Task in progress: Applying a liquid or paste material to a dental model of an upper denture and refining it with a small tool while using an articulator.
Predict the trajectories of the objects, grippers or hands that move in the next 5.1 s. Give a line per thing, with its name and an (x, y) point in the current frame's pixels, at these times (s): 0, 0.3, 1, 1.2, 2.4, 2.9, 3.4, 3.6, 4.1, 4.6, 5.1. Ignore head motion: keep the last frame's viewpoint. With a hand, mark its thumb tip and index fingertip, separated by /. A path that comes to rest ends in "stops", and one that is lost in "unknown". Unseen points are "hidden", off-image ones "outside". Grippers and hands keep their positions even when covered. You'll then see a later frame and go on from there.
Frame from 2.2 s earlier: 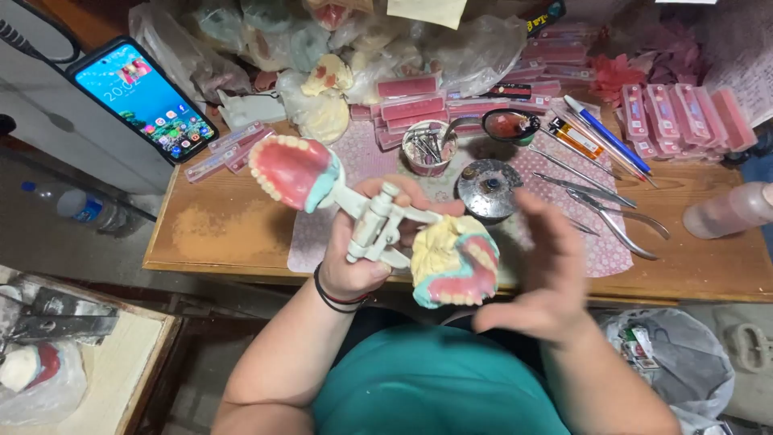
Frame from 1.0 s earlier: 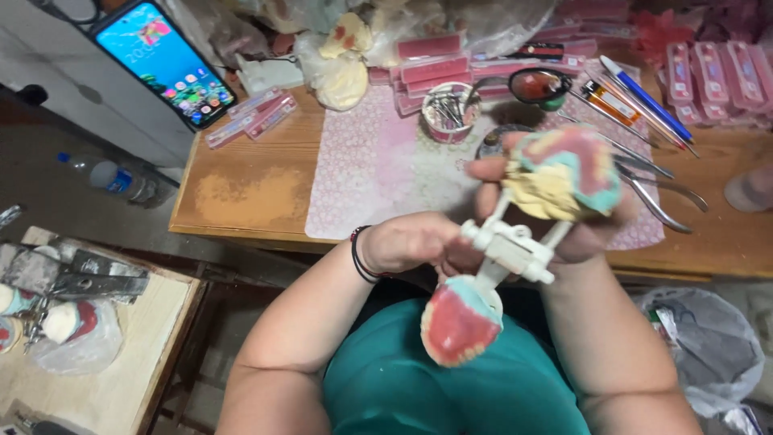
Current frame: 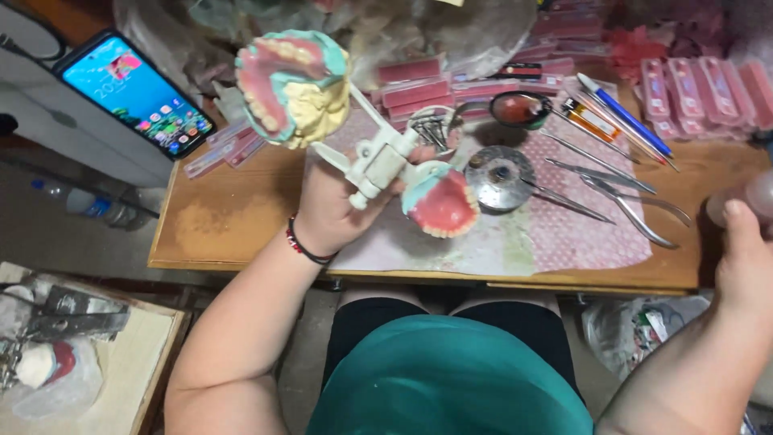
white articulator with denture models: (382, 166) (360, 143) (383, 152) (375, 152) (354, 167) (344, 159) (340, 147) (345, 142) (345, 143) (350, 137) (355, 130)
translucent plastic bottle with nozzle: (743, 202) (565, 224) (444, 237) (454, 230) (469, 233) (469, 241) (477, 236) (458, 243) (479, 240) (470, 238) (465, 236)
left hand: (404, 183)/(415, 158) (380, 165)/(392, 147) (370, 173)/(371, 165) (370, 171)/(381, 158) (374, 175)/(386, 150) (363, 171)/(378, 154) (357, 165)/(378, 149) (359, 163)/(384, 148) (359, 167)/(372, 136) (359, 165)/(362, 162) (360, 161)/(369, 140)
right hand: (733, 206)/(744, 185) (546, 253)/(587, 217) (440, 266)/(465, 216) (449, 257)/(474, 213) (461, 254)/(492, 215) (462, 265)/(485, 224) (470, 259)/(494, 216) (454, 276)/(475, 221) (473, 271)/(498, 217) (468, 265)/(486, 217) (465, 262)/(481, 216)

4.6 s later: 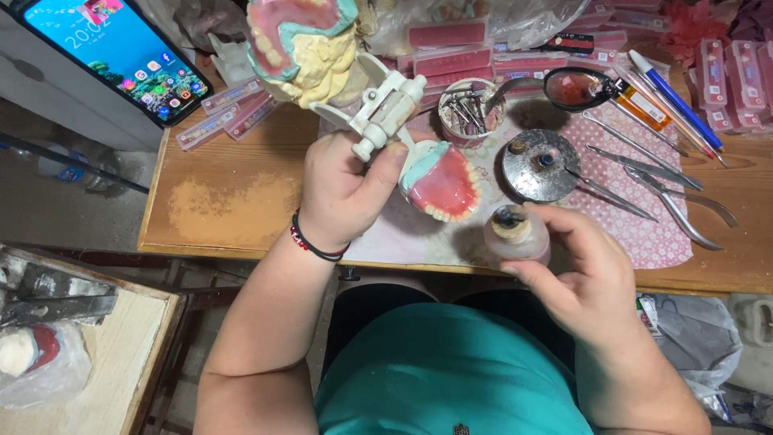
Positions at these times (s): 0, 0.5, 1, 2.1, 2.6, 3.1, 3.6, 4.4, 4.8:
white articulator with denture models: (386, 114) (392, 105) (404, 109) (396, 143) (379, 127) (368, 116) (370, 99) (408, 107) (405, 106)
translucent plastic bottle with nozzle: (516, 237) (510, 233) (503, 232) (489, 248) (481, 258) (474, 247) (474, 252) (495, 227) (483, 261)
left hand: (397, 149)/(396, 144) (397, 143)/(405, 118) (408, 147)/(424, 129) (406, 170)/(431, 144) (393, 163)/(424, 145) (388, 155)/(421, 140) (390, 144)/(416, 127) (403, 145)/(369, 168) (401, 142)/(363, 164)
right hand: (507, 264)/(530, 212) (502, 260)/(524, 210) (495, 260)/(518, 208) (487, 279)/(497, 220) (476, 293)/(486, 228) (471, 282)/(480, 223) (467, 289)/(490, 219) (484, 263)/(516, 202) (478, 289)/(492, 234)

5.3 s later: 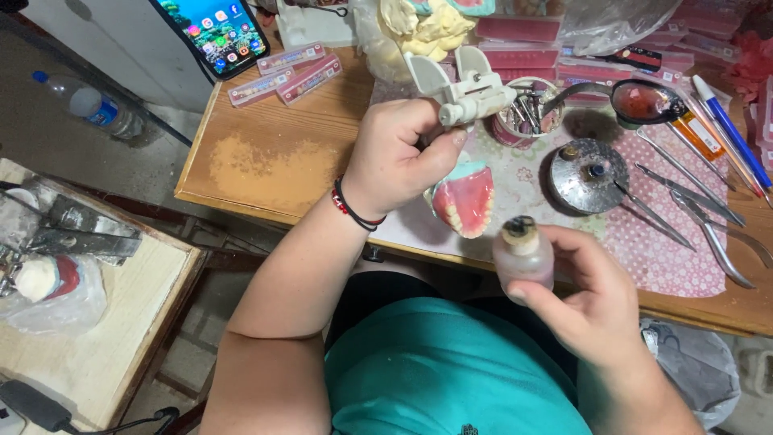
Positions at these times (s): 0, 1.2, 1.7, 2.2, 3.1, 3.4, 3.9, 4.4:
white articulator with denture models: (472, 99) (430, 110) (442, 101) (420, 58) (416, 50) (414, 49) (432, 97) (450, 99)
translucent plastic bottle with nozzle: (523, 255) (564, 256) (533, 242) (501, 221) (500, 216) (521, 226) (555, 238) (525, 261)
left hand: (457, 135)/(421, 149) (451, 138)/(440, 153) (448, 140)/(457, 123) (443, 101)/(428, 143) (439, 95)/(440, 74) (443, 92)/(449, 68) (443, 134)/(465, 99) (450, 133)/(473, 93)
right hand: (513, 288)/(534, 236) (554, 293)/(595, 234) (512, 275)/(558, 224) (473, 248)/(531, 202) (475, 234)/(533, 195) (496, 254)/(550, 207) (547, 273)/(581, 217) (512, 297)/(546, 239)

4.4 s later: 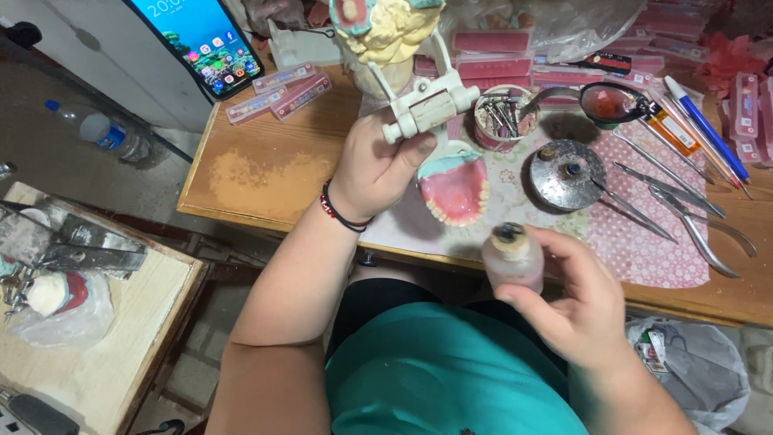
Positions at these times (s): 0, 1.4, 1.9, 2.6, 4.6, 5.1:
white articulator with denture models: (429, 108) (447, 119) (420, 101) (413, 87) (434, 127) (432, 130)
translucent plastic bottle with nozzle: (512, 259) (523, 245) (503, 242) (499, 244) hidden outside
left hand: (430, 138)/(451, 101) (434, 153)/(465, 131) (425, 136)/(464, 133) (413, 120)/(454, 124) (446, 150)/(451, 130) (446, 156)/(451, 137)
right hand: (501, 293)/(531, 236) (510, 281)/(540, 222) (483, 276)/(508, 218) (479, 277)/(506, 216) unknown

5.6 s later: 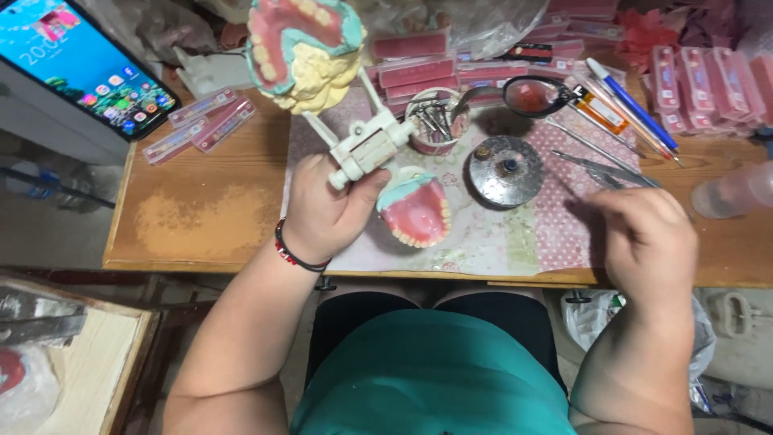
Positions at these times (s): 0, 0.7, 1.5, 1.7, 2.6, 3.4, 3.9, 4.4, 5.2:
white articulator with denture models: (368, 147) (379, 142) (387, 128) (387, 125) (389, 127) (390, 130) (392, 140) stops
thin metal wax spatula: (572, 195) (572, 195) (574, 194) (575, 194) (578, 197) (577, 195) (477, 258) (470, 258) (473, 266)
left hand: (384, 172)/(386, 147) (386, 171)/(387, 148) (386, 163)/(362, 173) (386, 162)/(362, 174) (388, 164)/(371, 169) (389, 165)/(369, 172) (393, 161)/(370, 186) stops
right hand: (611, 204)/(593, 204) (587, 195)/(572, 188) (587, 195)/(574, 188) (584, 196)/(574, 189) (584, 198)/(574, 191) (584, 198)/(575, 191) (502, 294)/(483, 271) (488, 297)/(471, 268) (490, 306)/(472, 278)

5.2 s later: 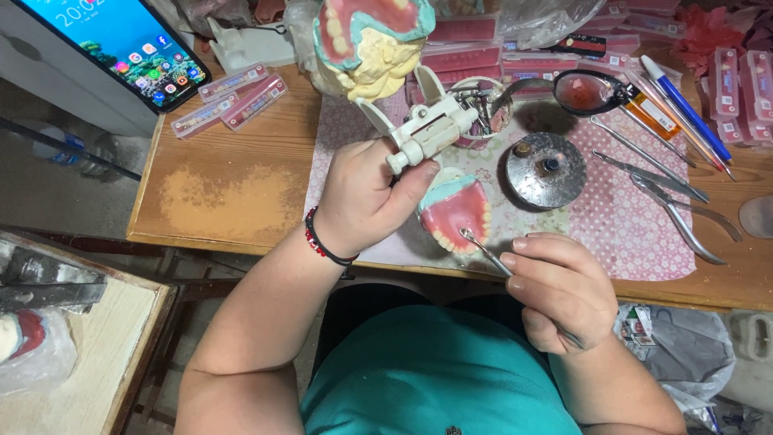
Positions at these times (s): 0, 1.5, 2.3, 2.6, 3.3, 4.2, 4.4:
white articulator with denture models: (430, 133) (418, 130) (419, 130) (409, 127) (410, 125) (406, 121) (414, 125)
translucent plastic bottle with nozzle: (757, 217) (757, 217) (757, 217) (757, 217) (757, 217) (562, 250) (506, 248)
thin metal wax spatula: (510, 273) (565, 287) (574, 279) (670, 171) (645, 217) (632, 219) (632, 219)
left hand: (434, 154)/(409, 180) (424, 165)/(430, 133) (423, 162)/(431, 132) (418, 161)/(421, 139) (431, 150)/(418, 156) (415, 154)/(420, 123) (422, 155)/(427, 120)
right hand: (522, 316)/(503, 284) (576, 315)/(564, 287) (584, 296)/(572, 273) (651, 171)/(656, 156) (628, 219)/(625, 206) (548, 286)/(588, 233) (491, 290)/(519, 228)

